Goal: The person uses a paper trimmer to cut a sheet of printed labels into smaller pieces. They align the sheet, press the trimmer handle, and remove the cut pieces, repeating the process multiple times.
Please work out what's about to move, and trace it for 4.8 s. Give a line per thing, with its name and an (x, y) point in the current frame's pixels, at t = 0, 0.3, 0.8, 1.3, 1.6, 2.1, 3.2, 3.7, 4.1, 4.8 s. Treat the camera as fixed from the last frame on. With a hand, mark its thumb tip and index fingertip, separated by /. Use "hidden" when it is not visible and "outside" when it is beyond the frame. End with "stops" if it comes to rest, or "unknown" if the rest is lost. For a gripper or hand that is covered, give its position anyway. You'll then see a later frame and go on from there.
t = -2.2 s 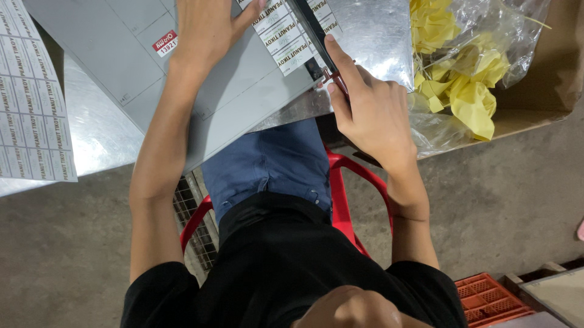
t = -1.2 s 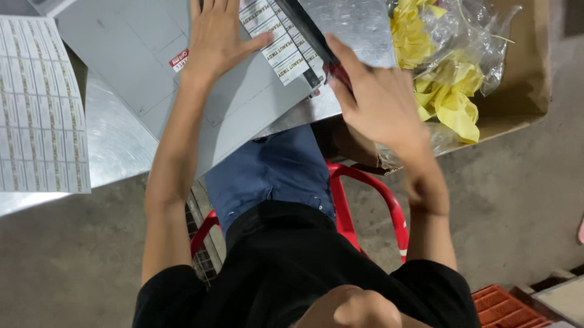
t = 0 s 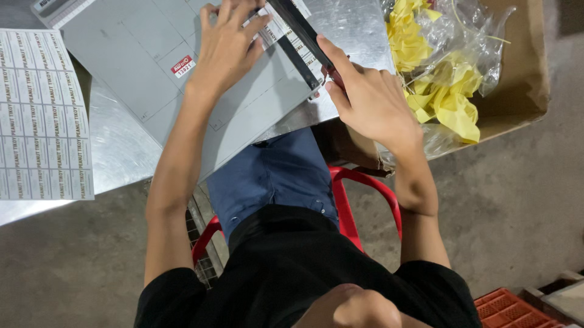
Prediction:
trimmer blade arm with red handle: (312, 44) (308, 42) (308, 48) (313, 55) (312, 57) (312, 58) (313, 58) (304, 56) (308, 37) (307, 46)
printed label strip: (268, 31) (261, 29) (258, 34) (261, 34) (261, 35) hidden (262, 35) (260, 31) (257, 24) (253, 25)
left hand: (256, 40)/(263, 23) (257, 41)/(255, 24) (255, 36)/(256, 23) (255, 35)/(256, 26) (255, 37)/(252, 34) unknown
right hand: (332, 86)/(327, 34) (332, 86)/(323, 37) (327, 89)/(319, 43) (328, 95)/(321, 50) (329, 96)/(321, 51) (328, 95)/(320, 52) (328, 97)/(321, 53) (323, 96)/(319, 52) (332, 84)/(327, 32) (328, 91)/(323, 47)

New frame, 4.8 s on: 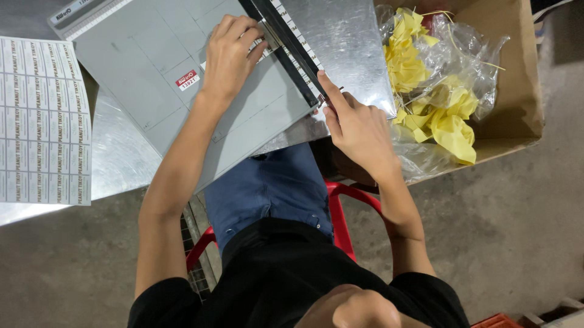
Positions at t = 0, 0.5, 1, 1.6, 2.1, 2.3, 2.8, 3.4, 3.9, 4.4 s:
printed label strip: (259, 47) (261, 48) (262, 46) (262, 46) (263, 46) (264, 47) (264, 46) (275, 38) (263, 44) (260, 44)

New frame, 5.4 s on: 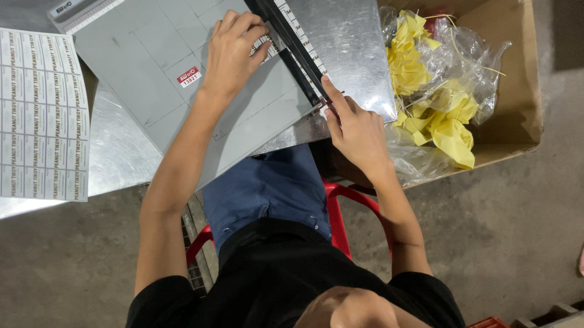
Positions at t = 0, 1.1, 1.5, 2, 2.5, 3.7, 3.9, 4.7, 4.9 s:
printed label strip: (264, 48) (265, 41) (266, 45) (265, 46) (265, 45) (264, 46) (263, 44) (269, 34) (265, 37)

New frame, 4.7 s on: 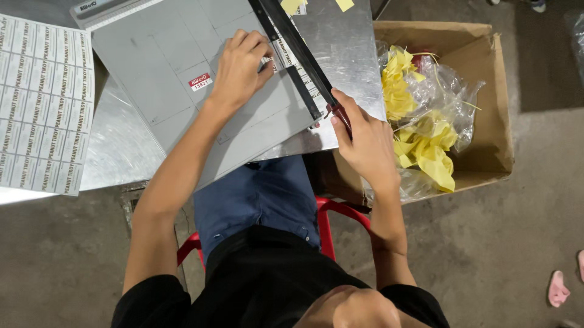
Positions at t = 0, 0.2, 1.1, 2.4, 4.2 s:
printed label strip: (280, 55) (276, 57) (278, 58) (276, 32) hidden
left hand: (270, 63)/(268, 56) (276, 62)/(273, 53) (278, 62)/(276, 56) (279, 63)/(284, 46) (281, 63)/(282, 36)
right hand: (334, 118)/(336, 89) (331, 119)/(333, 91) (330, 124)/(333, 95) (371, 56)/(362, 34) outside

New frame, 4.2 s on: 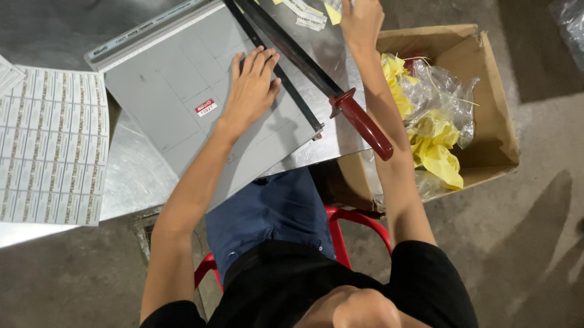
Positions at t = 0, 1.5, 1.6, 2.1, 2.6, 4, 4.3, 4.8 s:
trimmer blade arm with red handle: (324, 84) (324, 84) (324, 84) (324, 84) (324, 99) (316, 87) (310, 96) (307, 106)
stack of printed label strips: hidden (205, 88) (207, 86) (218, 93) (196, 88) stops
printed label strip: hidden hidden hidden hidden (277, 110) (259, 97) (244, 99) (247, 103)
left hand: (277, 82)/(276, 57) (234, 100)/(214, 66) (234, 100)/(215, 65) (235, 107)/(217, 75) (274, 105)/(267, 93) (272, 101)/(270, 88) (272, 96)/(270, 80) (271, 96)/(270, 82)
right hand: outside (228, 78)/(223, 67) (231, 78)/(224, 68) (312, 146)/(314, 138) (345, 126)/(362, 92) (339, 127)/(334, 95) (331, 136)/(325, 101) (329, 143)/(323, 110)

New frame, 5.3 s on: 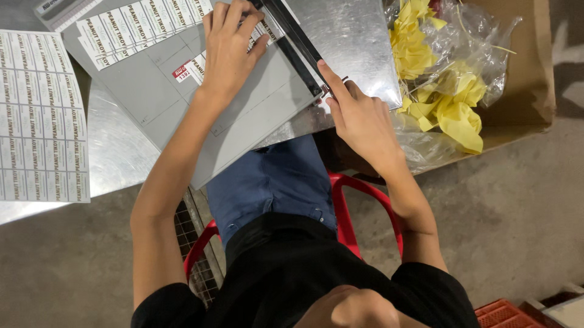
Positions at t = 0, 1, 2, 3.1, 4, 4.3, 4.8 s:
trimmer blade arm with red handle: (309, 55) (311, 60) (316, 54) (313, 60) (314, 68) (318, 57) (317, 54)
printed label strip: (234, 51) (235, 52) (258, 37) (255, 36) (258, 34) (262, 34) (261, 29)

